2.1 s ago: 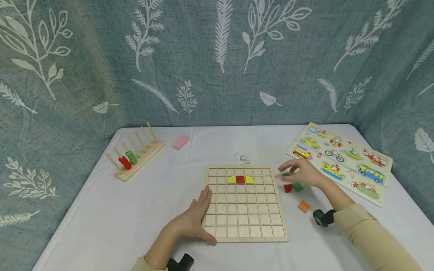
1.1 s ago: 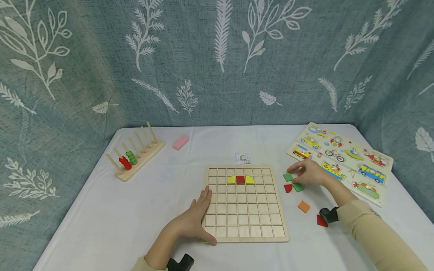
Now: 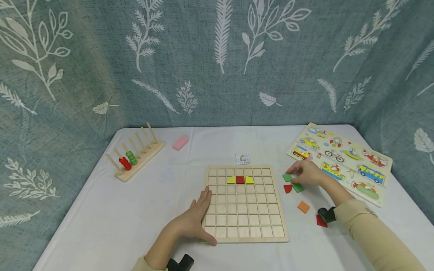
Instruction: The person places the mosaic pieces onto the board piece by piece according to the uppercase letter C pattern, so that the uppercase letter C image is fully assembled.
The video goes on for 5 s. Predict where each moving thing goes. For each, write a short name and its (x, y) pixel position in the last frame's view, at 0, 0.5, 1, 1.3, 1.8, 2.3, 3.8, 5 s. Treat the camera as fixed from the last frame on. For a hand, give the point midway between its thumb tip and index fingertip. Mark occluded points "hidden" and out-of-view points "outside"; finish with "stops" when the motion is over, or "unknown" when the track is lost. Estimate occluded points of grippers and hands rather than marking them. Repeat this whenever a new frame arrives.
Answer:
green square tile: (288, 178) (288, 177) (281, 177) (276, 178) (267, 182) (257, 184) (232, 188) (231, 189)
right hand: (277, 176) (278, 176) (272, 176) (267, 178) (258, 182) (248, 184) (224, 188) (223, 188)

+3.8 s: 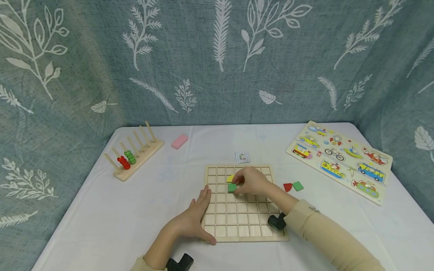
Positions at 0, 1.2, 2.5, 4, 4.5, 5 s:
right hand: (224, 187) (223, 188) (251, 179) (283, 185) stops

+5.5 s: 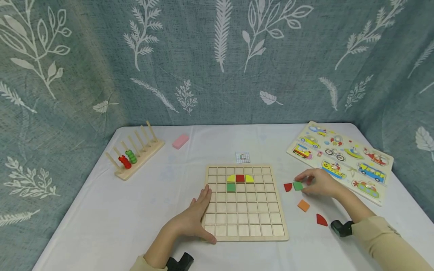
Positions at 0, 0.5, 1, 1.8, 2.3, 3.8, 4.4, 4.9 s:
green square tile: (298, 186) (298, 185) (296, 185) (281, 189) (268, 191) (231, 193) stops
right hand: (286, 184) (286, 184) (285, 184) (272, 188) (258, 190) (223, 192) stops

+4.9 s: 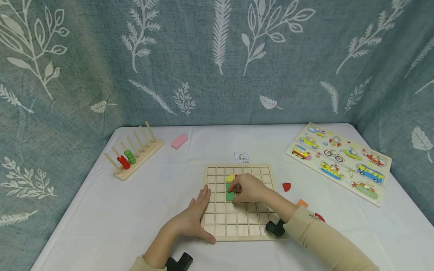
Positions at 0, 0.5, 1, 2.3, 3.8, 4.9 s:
right hand: (222, 196) (222, 196) (222, 196) (233, 188) (270, 186) (273, 186)

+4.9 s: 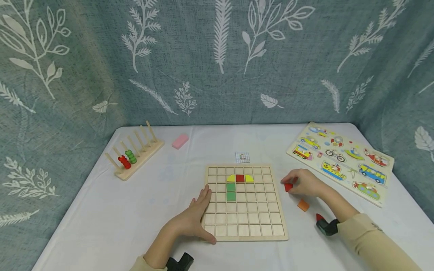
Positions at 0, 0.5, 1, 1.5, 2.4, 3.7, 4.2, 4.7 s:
red quarter-circle tile: (288, 187) (289, 187) (289, 187) (289, 188) (287, 181) (264, 194) (250, 200) (238, 203)
right hand: (274, 186) (276, 187) (277, 187) (278, 187) (277, 180) (256, 195) (242, 201) (228, 204)

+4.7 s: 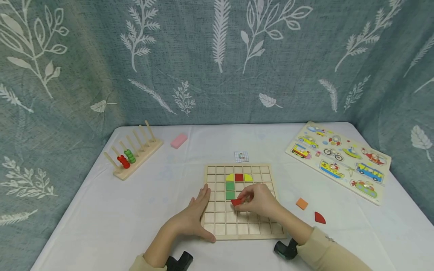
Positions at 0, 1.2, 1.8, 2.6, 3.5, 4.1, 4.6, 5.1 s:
right hand: (228, 203) (223, 204) (223, 205) (231, 201) (257, 197) (273, 197) (282, 199) (288, 201)

